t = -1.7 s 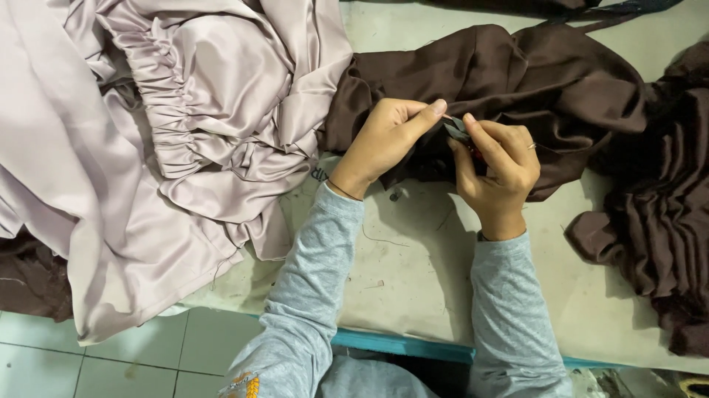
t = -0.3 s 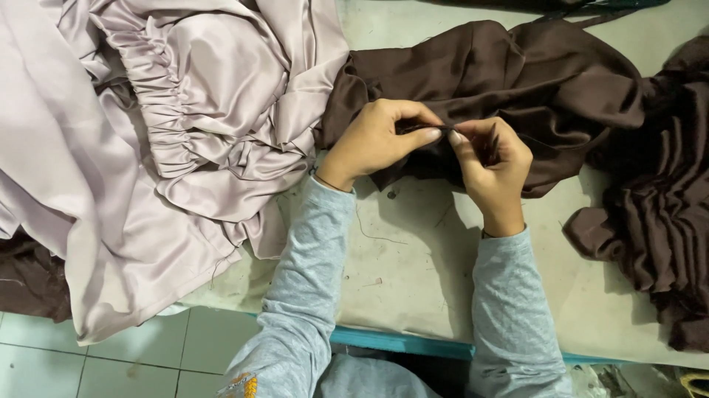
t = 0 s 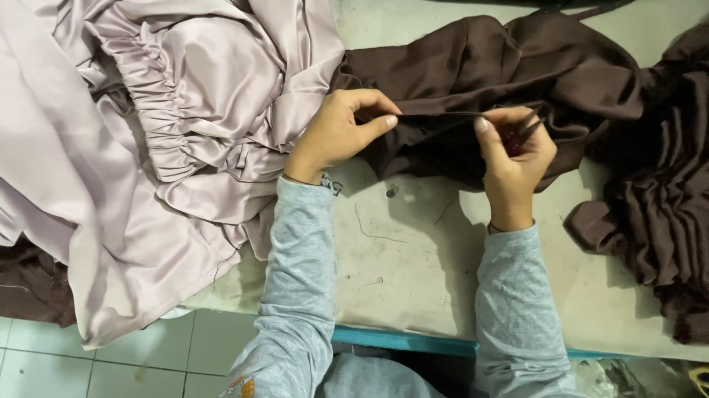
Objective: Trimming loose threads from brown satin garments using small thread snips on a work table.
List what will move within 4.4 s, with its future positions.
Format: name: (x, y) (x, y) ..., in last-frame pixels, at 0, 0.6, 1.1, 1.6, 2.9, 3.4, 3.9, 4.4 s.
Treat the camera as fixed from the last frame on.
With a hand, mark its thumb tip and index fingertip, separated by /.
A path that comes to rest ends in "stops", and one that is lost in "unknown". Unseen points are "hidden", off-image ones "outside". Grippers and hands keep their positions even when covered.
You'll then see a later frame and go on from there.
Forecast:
red-handled thread snips: (523, 130) (488, 136) (488, 135) (493, 122) (466, 141) stops
left hand: (394, 119)/(403, 113) (395, 89)/(392, 105) (404, 90)/(396, 111) (422, 113)/(401, 100) (432, 109)/(433, 94) (432, 115)/(437, 100) stops
right hand: (479, 118)/(486, 114) (464, 122)/(464, 128) (464, 126)/(463, 106) (491, 121)/(472, 95) (449, 135)/(467, 117) (453, 130)/(466, 119) stops

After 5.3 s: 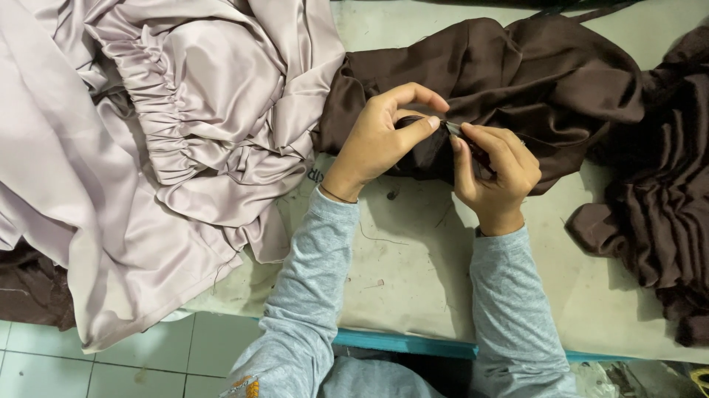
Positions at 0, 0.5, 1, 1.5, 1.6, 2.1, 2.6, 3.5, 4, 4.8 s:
left hand: (437, 121)/(446, 104) (437, 120)/(448, 105) (429, 109)/(439, 93) (429, 106)/(440, 95) (427, 106)/(439, 95) (427, 106)/(438, 96) (429, 108)/(441, 97) (439, 118)/(457, 100) (441, 120)/(458, 103) (440, 124)/(460, 104)
right hand: (457, 134)/(463, 124) (465, 129)/(468, 122) (467, 134)/(482, 119) (464, 132)/(476, 126) (465, 132)/(477, 126) (466, 130)/(474, 130) (468, 131)/(475, 130) (459, 134)/(468, 123) stops

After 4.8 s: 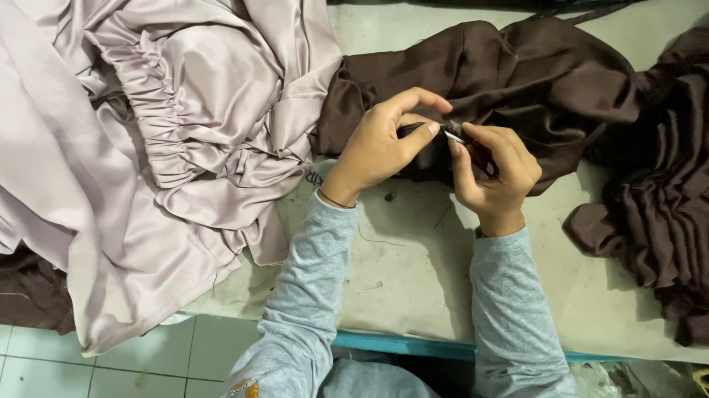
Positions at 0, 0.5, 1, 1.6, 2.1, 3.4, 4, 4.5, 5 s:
red-handled thread snips: (466, 144) (465, 142) (477, 146) (503, 136) (490, 145) (560, 142) (560, 142) (524, 145) (545, 143)
left hand: (436, 126)/(455, 105) (436, 128)/(453, 106) (437, 123)/(456, 103) (423, 126)/(436, 99) (433, 137)/(450, 111) (425, 155)/(412, 139) (439, 132)/(439, 128) (460, 151)/(440, 152) (435, 132)/(448, 113)
right hand: (454, 137)/(463, 123) (457, 134)/(460, 129) (441, 137)/(457, 114) (478, 130)/(483, 123) (456, 138)/(458, 129) (571, 108)/(563, 122) (552, 113)/(559, 98) (481, 131)/(483, 133) (540, 114)/(532, 116)

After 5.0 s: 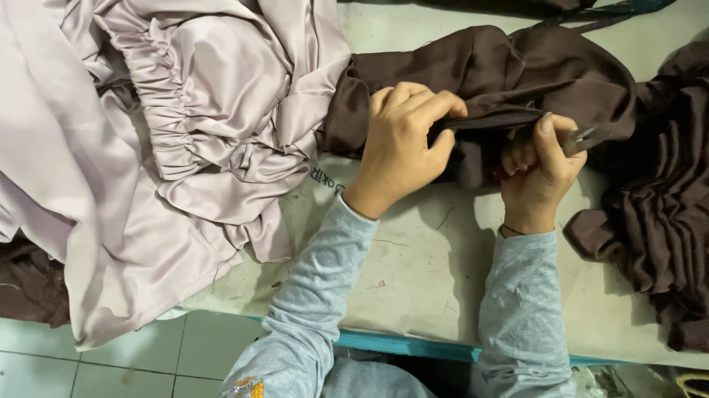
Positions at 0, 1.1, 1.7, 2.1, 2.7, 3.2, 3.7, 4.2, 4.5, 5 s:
brown satin garment: (485, 99) (480, 98) (473, 109) (472, 110) (469, 113) (473, 115) (476, 119) (468, 117) stops
red-handled thread snips: (554, 149) (613, 157) (603, 159) (604, 160) (600, 157) (606, 161) (596, 160) (587, 137) (562, 138) (497, 135)
left hand: (447, 135)/(462, 116) (356, 103)/(367, 67) (427, 136)/(402, 104) (408, 109)/(404, 104) (458, 123)/(451, 97) (431, 134)/(428, 133) (410, 122)/(394, 124) (426, 97)/(399, 108) (429, 96)/(402, 110) (441, 101)/(411, 115)
right hand: (551, 121)/(542, 122) (651, 126)/(639, 139) (641, 120)/(630, 135) (641, 122)/(626, 139) (634, 121)/(624, 132) (645, 126)/(631, 139) (618, 125)/(603, 126) (601, 113)/(624, 84) (564, 137)/(593, 86) (480, 129)/(501, 116)

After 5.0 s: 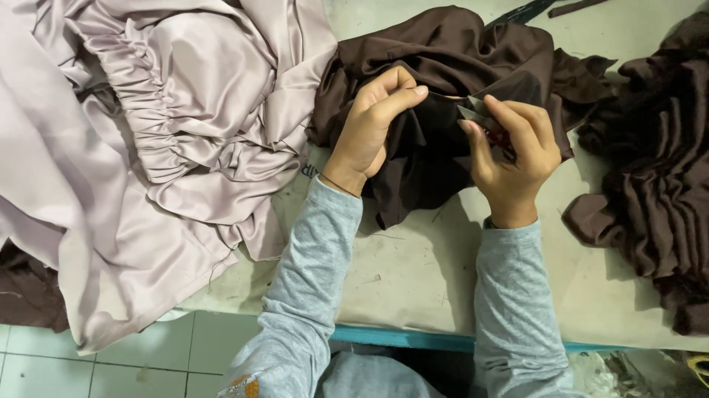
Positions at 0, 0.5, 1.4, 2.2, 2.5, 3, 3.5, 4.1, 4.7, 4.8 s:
red-handled thread snips: (485, 121) (484, 126) (473, 123) (474, 122) (470, 124) (491, 124) (486, 138) (511, 126) (581, 133) (583, 132)
left hand: (424, 88)/(394, 104) (428, 91)/(400, 107) (430, 92)/(438, 80) (428, 97)/(444, 78) (434, 108)/(457, 85) (433, 110)/(457, 85) (430, 103)/(452, 81) (399, 97)/(436, 80) (405, 123)/(417, 110) (407, 123)/(412, 122)
right hand: (468, 115)/(489, 100) (471, 117)/(482, 108) (462, 120)/(478, 107) (466, 116)/(478, 108) (459, 117)/(474, 108) (473, 115)/(490, 99) (452, 128)/(458, 108) (498, 111)/(497, 86) (562, 95)/(562, 113) (566, 93)/(564, 113)

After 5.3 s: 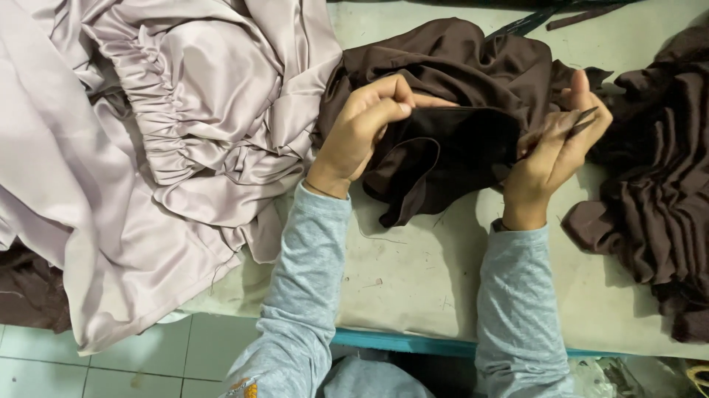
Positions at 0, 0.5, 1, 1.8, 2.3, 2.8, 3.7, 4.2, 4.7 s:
red-handled thread snips: (563, 133) (504, 147) (499, 132) (474, 135) (472, 134) stops
left hand: (408, 106)/(398, 119) (445, 107)/(418, 113) (440, 102)/(432, 96) (433, 100)/(439, 93) (438, 102)/(447, 99) (432, 97)/(448, 96) (431, 101)/(452, 94) (437, 111)/(457, 97) (438, 114)/(459, 99)
right hand: (575, 116)/(578, 82) (471, 123)/(469, 129) (485, 128)/(504, 103) (458, 128)/(476, 122) (461, 126)/(473, 122) (459, 127)/(472, 123) (454, 133)/(471, 123) (452, 131)/(472, 124) (454, 132)/(466, 128)

